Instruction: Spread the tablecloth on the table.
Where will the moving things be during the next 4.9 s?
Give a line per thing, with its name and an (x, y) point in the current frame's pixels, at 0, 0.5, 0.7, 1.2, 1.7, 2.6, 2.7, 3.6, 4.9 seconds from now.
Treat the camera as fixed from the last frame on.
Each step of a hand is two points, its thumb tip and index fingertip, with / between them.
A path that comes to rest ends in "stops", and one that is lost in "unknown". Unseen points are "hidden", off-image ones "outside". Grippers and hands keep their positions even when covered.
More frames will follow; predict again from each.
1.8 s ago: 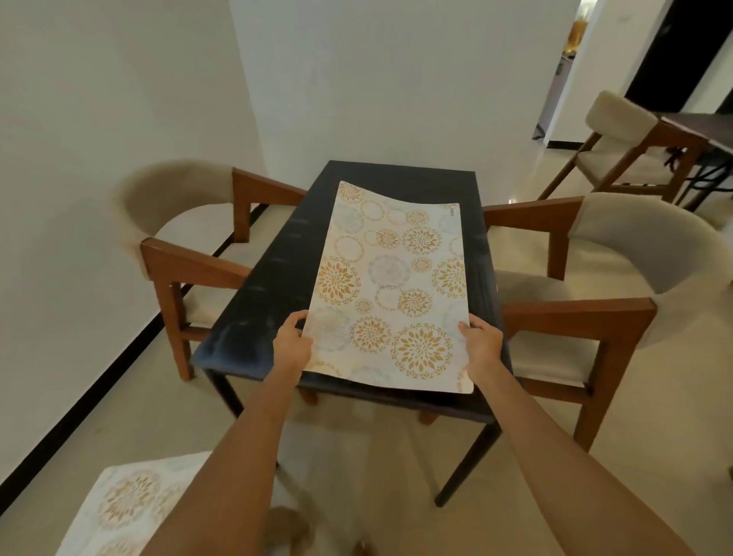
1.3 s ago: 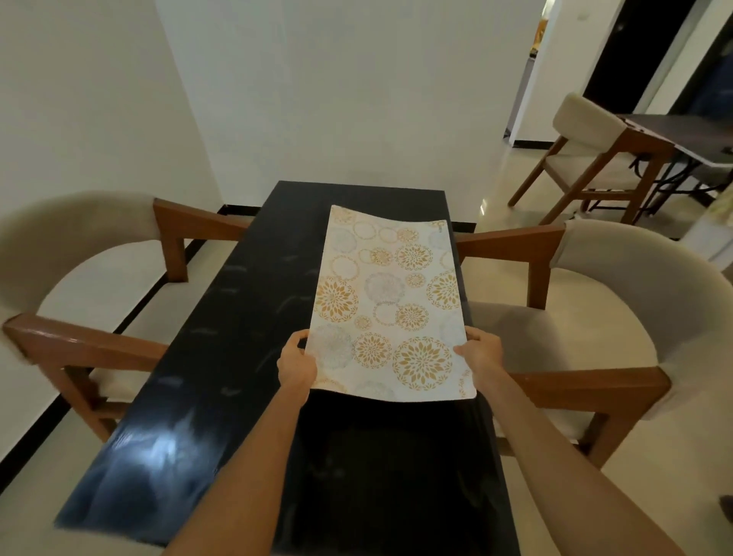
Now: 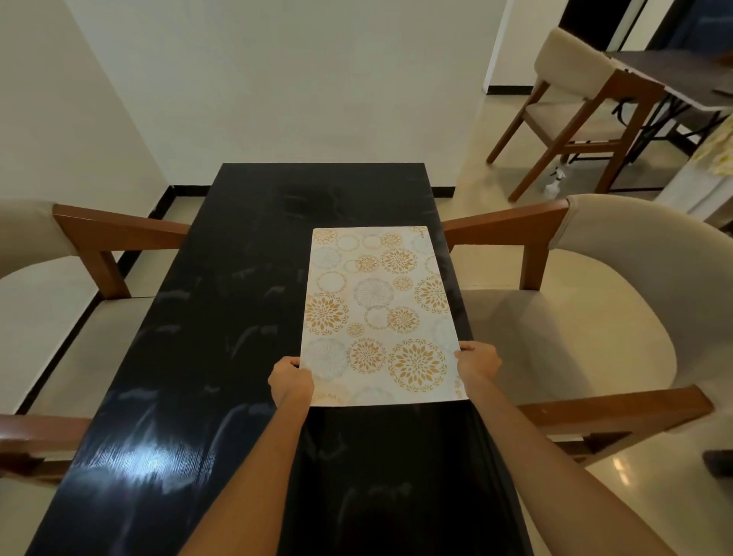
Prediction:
left hand: (298, 372)/(301, 363) (299, 375)/(298, 366) (299, 378)/(299, 367) (300, 379)/(298, 369) (299, 368)/(296, 354) (153, 485)/(140, 473) outside/(78, 555) outside outside
right hand: (462, 355)/(458, 347) (457, 361)/(458, 357) (457, 360)/(457, 356) (460, 356)/(463, 361) (453, 352)/(452, 348) (303, 412)/(299, 397) (258, 464)/(251, 445) outside outside

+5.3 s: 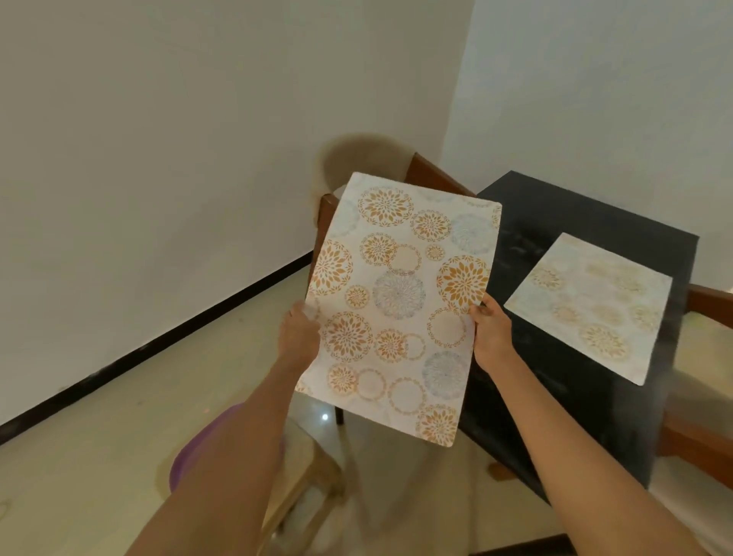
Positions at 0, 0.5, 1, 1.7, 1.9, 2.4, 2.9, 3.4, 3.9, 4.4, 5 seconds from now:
white placemat with gold floral circles: (397, 298) (458, 283) (475, 247) (487, 240) (487, 239) (487, 241) (486, 242) (491, 231) stops
left hand: (310, 322)/(305, 306) (388, 285)/(386, 273) (426, 236)/(425, 229) (428, 239)/(428, 239) (427, 239)/(428, 236) (422, 244)/(425, 237) (436, 249)/(434, 238) (500, 298)/(502, 285) (501, 295)/(502, 288) (504, 298)/(504, 287) (501, 287)/(504, 284)
right hand: (471, 308)/(469, 293) (520, 298)/(525, 289) (516, 278)/(519, 276) (526, 279)/(528, 280) (527, 278)/(529, 282) (518, 277)/(525, 280) (533, 283)/(536, 290) (515, 294)/(532, 288) (510, 302)/(524, 298) (513, 305)/(528, 303) (517, 306)/(530, 306)

